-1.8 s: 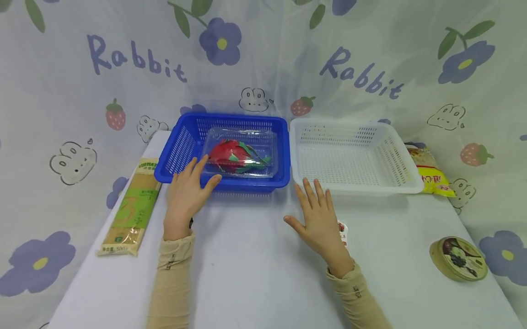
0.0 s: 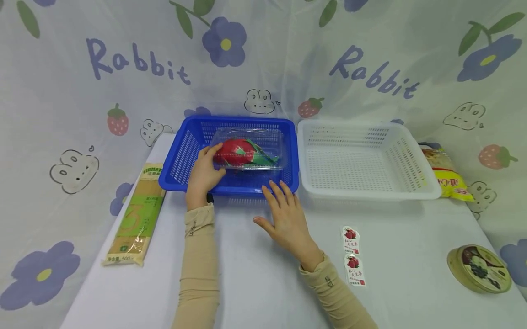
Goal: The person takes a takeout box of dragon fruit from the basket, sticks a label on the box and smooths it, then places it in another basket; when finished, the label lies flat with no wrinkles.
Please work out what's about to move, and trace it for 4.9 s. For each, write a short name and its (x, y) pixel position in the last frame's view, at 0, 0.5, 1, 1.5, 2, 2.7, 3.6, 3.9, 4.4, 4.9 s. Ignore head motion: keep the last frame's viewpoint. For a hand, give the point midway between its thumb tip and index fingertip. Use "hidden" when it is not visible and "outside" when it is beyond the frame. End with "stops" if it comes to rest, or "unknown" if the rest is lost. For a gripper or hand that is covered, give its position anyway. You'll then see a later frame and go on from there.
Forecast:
clear takeout box of dragon fruit: (248, 152) (249, 151) (251, 153) (246, 147) (251, 154) (279, 179) (278, 228) (280, 238) (284, 247) (283, 247)
left hand: (216, 156) (222, 147) (225, 150) (218, 153) (224, 165) (250, 205) (229, 228) (236, 239) (247, 247) (249, 249)
right hand: (253, 204) (254, 203) (254, 203) (261, 196) (276, 184) (332, 179) (323, 231) (324, 241) (321, 246) (318, 245)

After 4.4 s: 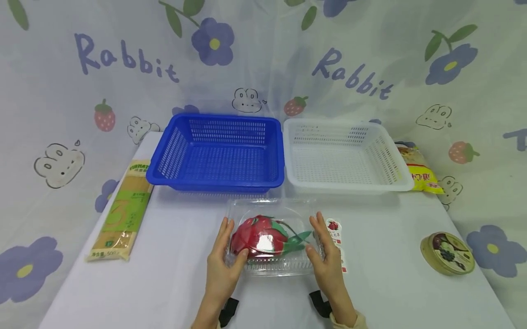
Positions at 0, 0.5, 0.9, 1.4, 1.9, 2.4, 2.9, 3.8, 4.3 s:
dragon fruit label sticker: (337, 257) (337, 257) (337, 253) (337, 248) (337, 244) (315, 251) (286, 257) (289, 261) (297, 269)
white backing strip with a spare label: (338, 243) (338, 243) (335, 240) (335, 243) (338, 230) (311, 231) (288, 239) (301, 235) (344, 230)
left hand: (235, 237) (237, 239) (236, 240) (238, 240) (239, 241) (254, 246) (276, 248) (286, 264) (285, 265)
right hand: (306, 234) (303, 234) (331, 232) (336, 236) (337, 228) (313, 227) (284, 246) (302, 239) (344, 233)

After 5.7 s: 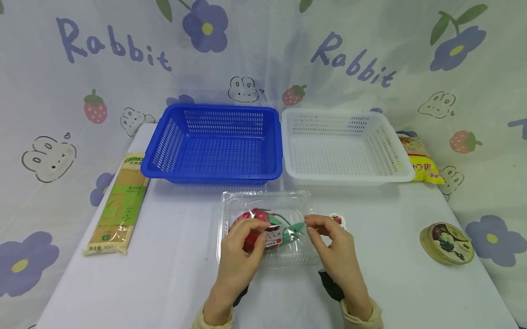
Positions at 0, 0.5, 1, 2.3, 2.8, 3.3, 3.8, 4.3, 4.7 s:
dragon fruit label sticker: (273, 236) (273, 233) (272, 232) (268, 234) (267, 223) stops
left hand: (262, 232) (261, 232) (261, 232) (250, 239) (256, 234) (262, 227) (256, 223) (237, 225) (238, 246)
right hand: (303, 228) (274, 236) (272, 237) (270, 240) (267, 232) (264, 223) (277, 223) (295, 224) (298, 230)

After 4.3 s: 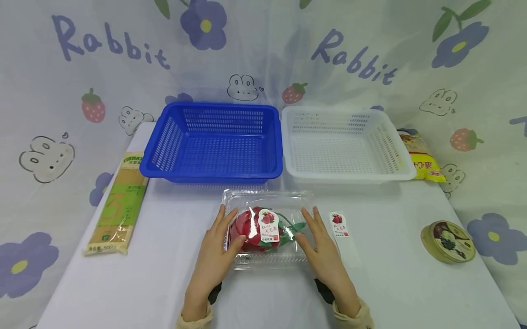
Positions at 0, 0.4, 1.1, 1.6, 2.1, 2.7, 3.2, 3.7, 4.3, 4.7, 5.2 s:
clear takeout box of dragon fruit: (268, 228) (269, 227) (276, 228) (298, 204) (328, 167) (345, 148) (348, 143) (351, 143) (347, 140) (352, 131) (358, 133)
dragon fruit label sticker: (269, 226) (269, 226) (276, 226) (299, 200) (328, 162) (351, 137) (350, 127) (348, 128) (343, 125) hidden hidden
left hand: (237, 225) (238, 246) (245, 245) (265, 223) (298, 180) (324, 164) (321, 144) (327, 139) (327, 132) (338, 122) (346, 124)
right hand: (296, 224) (298, 230) (305, 234) (334, 215) (366, 174) (387, 139) (392, 138) (387, 149) (359, 171) (363, 173) (363, 174)

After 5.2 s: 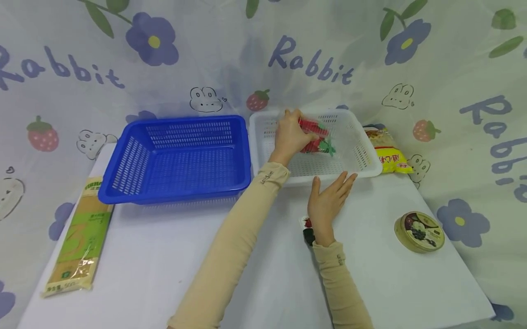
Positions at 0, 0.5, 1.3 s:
clear takeout box of dragon fruit: (319, 135) (317, 137) (318, 147)
left hand: (308, 127) (298, 127) (290, 151)

